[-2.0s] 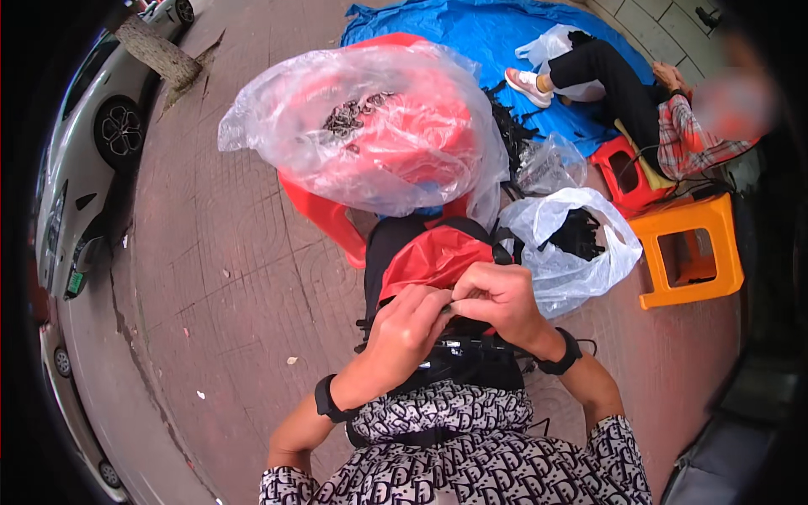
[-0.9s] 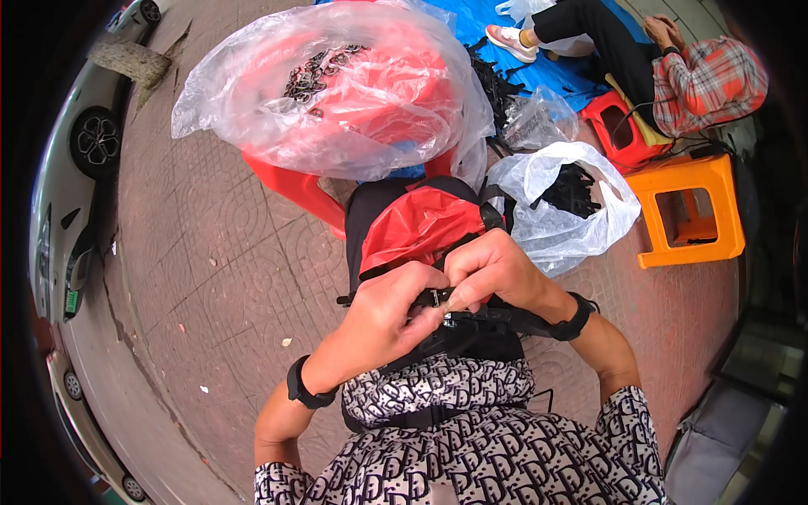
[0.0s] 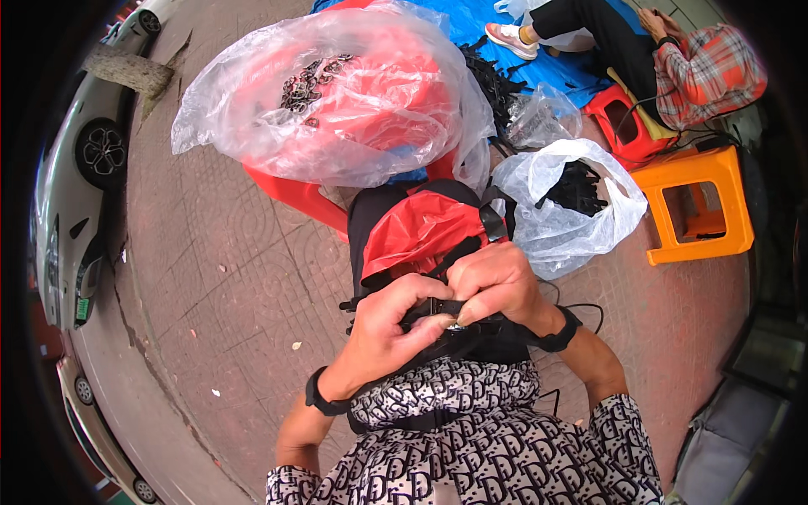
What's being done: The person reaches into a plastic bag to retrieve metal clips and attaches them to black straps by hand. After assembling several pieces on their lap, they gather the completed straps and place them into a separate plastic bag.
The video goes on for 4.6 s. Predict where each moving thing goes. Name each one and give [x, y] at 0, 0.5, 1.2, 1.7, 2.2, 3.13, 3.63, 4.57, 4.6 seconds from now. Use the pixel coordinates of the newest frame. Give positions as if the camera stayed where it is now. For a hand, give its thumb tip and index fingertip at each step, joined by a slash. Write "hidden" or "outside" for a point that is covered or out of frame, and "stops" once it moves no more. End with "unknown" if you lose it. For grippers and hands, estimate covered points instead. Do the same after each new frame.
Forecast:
black strap: [446, 307] [450, 309] [451, 279] [444, 261] [461, 264] [465, 269] [465, 272] [458, 288] [458, 286]
small metal buckle: [432, 306] [434, 309] [433, 271] [440, 267] [445, 259] [455, 268] [455, 271] [448, 286] [450, 284]
left hand: [450, 325]/[440, 298] [446, 323]/[444, 297] [426, 287]/[440, 261] [426, 272]/[444, 249] [440, 266]/[452, 246] [451, 271]/[460, 257] [452, 275]/[461, 262] [445, 288]/[449, 273] [445, 291]/[449, 276]
right hand: [465, 327]/[473, 306] [466, 316]/[468, 310] [461, 299]/[471, 284] [471, 289]/[483, 273] [477, 288]/[489, 272] [481, 284]/[489, 277] [483, 282]/[489, 276] [466, 295]/[469, 279] [470, 289]/[468, 272]

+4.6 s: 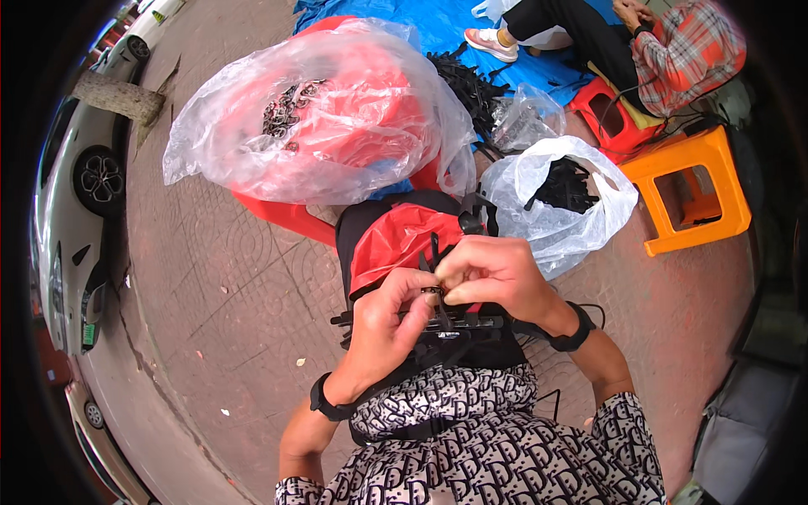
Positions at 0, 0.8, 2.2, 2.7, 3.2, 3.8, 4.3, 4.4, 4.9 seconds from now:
black strap: [439, 293] [426, 290] [420, 269] [426, 274] [423, 271] [444, 282] hidden hidden hidden
small metal buckle: [432, 292] [416, 289] [414, 272] [424, 276] [423, 285] hidden hidden hidden hidden
left hand: [428, 299]/[430, 284] [419, 294]/[427, 280] [407, 276]/[412, 258] [411, 282]/[414, 268] [416, 288]/[420, 276] [454, 312]/[466, 307] [399, 303]/[404, 295] [402, 301]/[404, 295] [411, 298]/[412, 294]
right hand: [450, 295]/[448, 278] [436, 292]/[439, 281] [434, 279]/[428, 276] [429, 274]/[421, 256] [431, 278]/[415, 260] [460, 300]/[468, 292] [556, 212]/[550, 208] [555, 282]/[554, 278] [500, 315]/[500, 316]

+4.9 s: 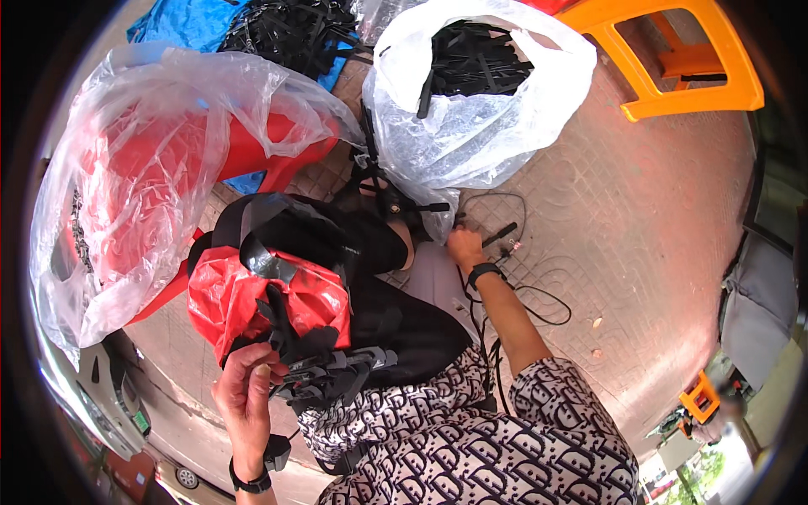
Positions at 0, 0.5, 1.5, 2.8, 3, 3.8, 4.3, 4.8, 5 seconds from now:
black strap: hidden hidden hidden hidden hidden hidden [281, 324] [242, 332] [213, 348]
left hand: [263, 364]/[267, 351] [266, 354]/[269, 344] [255, 361]/[261, 356] [278, 352]/[283, 346] [305, 341]/[310, 338] [237, 380]/[228, 373] [272, 343]/[264, 327] [252, 361]/[244, 350] [231, 380]/[234, 374]
right hand: [453, 238]/[454, 238] [449, 248]/[454, 245] [423, 216]/[419, 210] [397, 175]/[394, 169] [436, 98]/[432, 91] [308, 329]/[280, 319] [330, 304]/[312, 294] [290, 339]/[269, 327] [237, 367]/[208, 345]

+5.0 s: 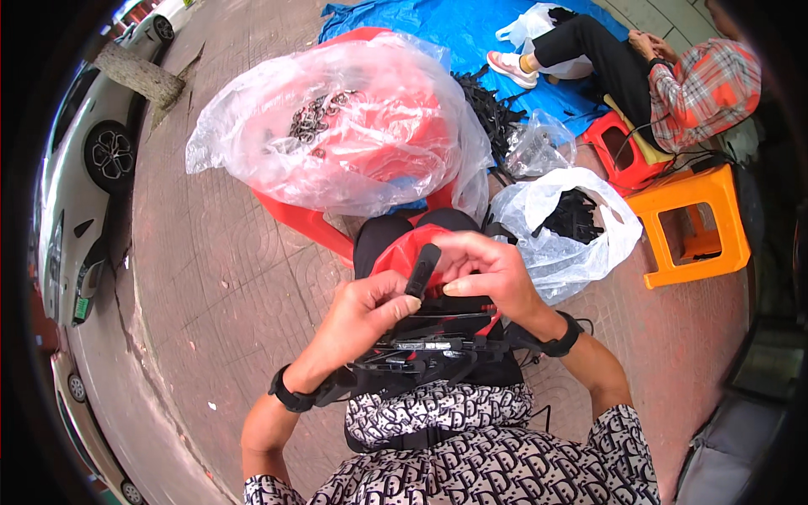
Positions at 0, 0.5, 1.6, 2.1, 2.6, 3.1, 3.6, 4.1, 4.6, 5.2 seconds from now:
black strap: [422, 271] [452, 263] hidden hidden hidden hidden hidden hidden hidden hidden
bunch of black straps: hidden hidden [523, 352] [497, 320] [481, 320] [481, 324] [480, 325] [475, 327] [488, 311] [459, 257]
left hand: [415, 302]/[413, 302] [426, 309]/[424, 298] [423, 289]/[411, 291] [412, 286]/[405, 287] [400, 287]/[387, 292] [396, 286]/[382, 291] [398, 289]/[387, 293] [398, 291]/[387, 295] [398, 294]/[389, 297] [399, 308]/[391, 309]
right hand: [449, 290]/[438, 264] [458, 299]/[458, 292] [533, 345]/[530, 348] [498, 313]/[500, 310] [488, 327]/[491, 321] [493, 326]/[492, 317] [491, 324]/[490, 320] [487, 333]/[485, 327] [494, 324]/[492, 319] [456, 269]/[466, 270]

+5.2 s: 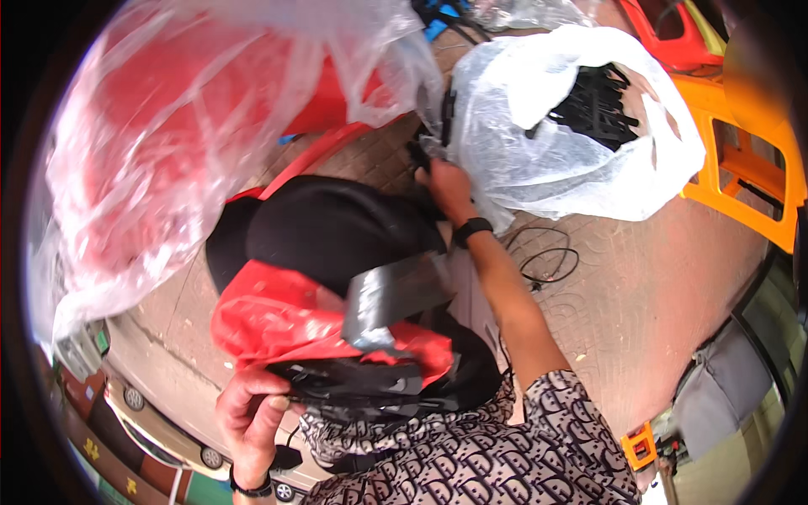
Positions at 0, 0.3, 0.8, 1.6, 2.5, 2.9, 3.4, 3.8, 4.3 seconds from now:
bunch of black straps: [420, 157] [522, 154] hidden hidden hidden hidden hidden hidden hidden
black strap: hidden hidden [295, 428] [308, 414] [357, 355] [337, 370] [349, 357] [355, 347] [340, 384]
clear plastic bag of metal buckles: [189, 126] [189, 126] [189, 126] [166, 92] [175, 87] [179, 82] [170, 95] [156, 97] [100, 157]
left hand: [282, 398]/[279, 387] [287, 411]/[286, 400] [275, 442]/[274, 438] [85, 211]/[73, 202] [73, 126]/[84, 116] [109, 122]/[121, 119] [125, 66]/[133, 52] [107, 80]/[126, 73] [71, 193]/[75, 186]
right hand: [419, 172]/[435, 169] [507, 184]/[496, 146] [343, 444]/[294, 417] [366, 437]/[367, 425] [438, 373]/[429, 371] [410, 389]/[406, 376] [421, 375]/[421, 359] [432, 368]/[432, 352] [406, 395]/[406, 382]

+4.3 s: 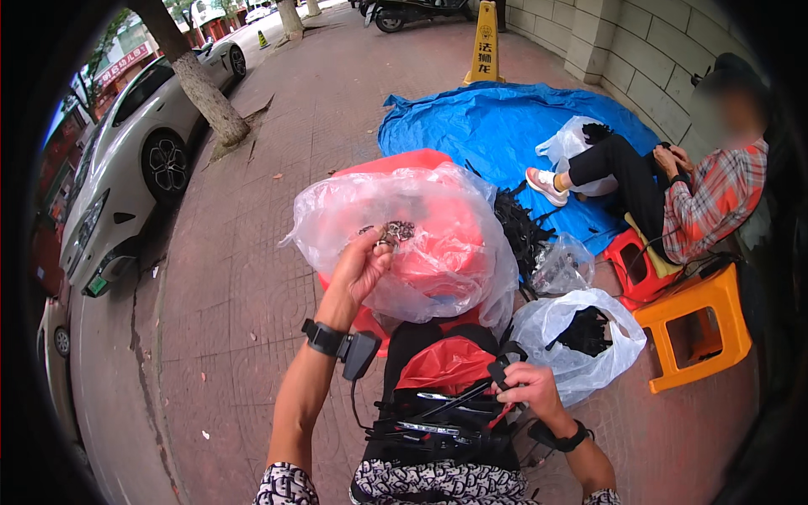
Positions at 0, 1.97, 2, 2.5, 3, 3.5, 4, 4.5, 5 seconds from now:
black strap: [465, 396] [458, 389] [458, 390] [462, 389] [459, 392] [450, 390] [461, 393] [472, 395] [452, 416]
handful of metal buckles: [383, 240] [443, 388] [442, 388] [452, 395] [454, 390] [463, 393] [462, 395] [461, 396] [451, 417]
left hand: [375, 230]/[381, 231] [440, 373]/[451, 371] [441, 374]/[452, 372] [455, 381]/[463, 379] [453, 393]/[460, 381] [463, 400]/[470, 385] [459, 407]/[453, 411] [474, 407]/[472, 395] [454, 426]/[460, 410]
right hand: [500, 399]/[503, 391] [464, 395]/[456, 376] [464, 395]/[456, 376] [467, 393]/[464, 380] [467, 396]/[465, 372] [469, 398]/[471, 402] [447, 399]/[460, 392] [481, 389]/[487, 390] [464, 419]/[474, 420]

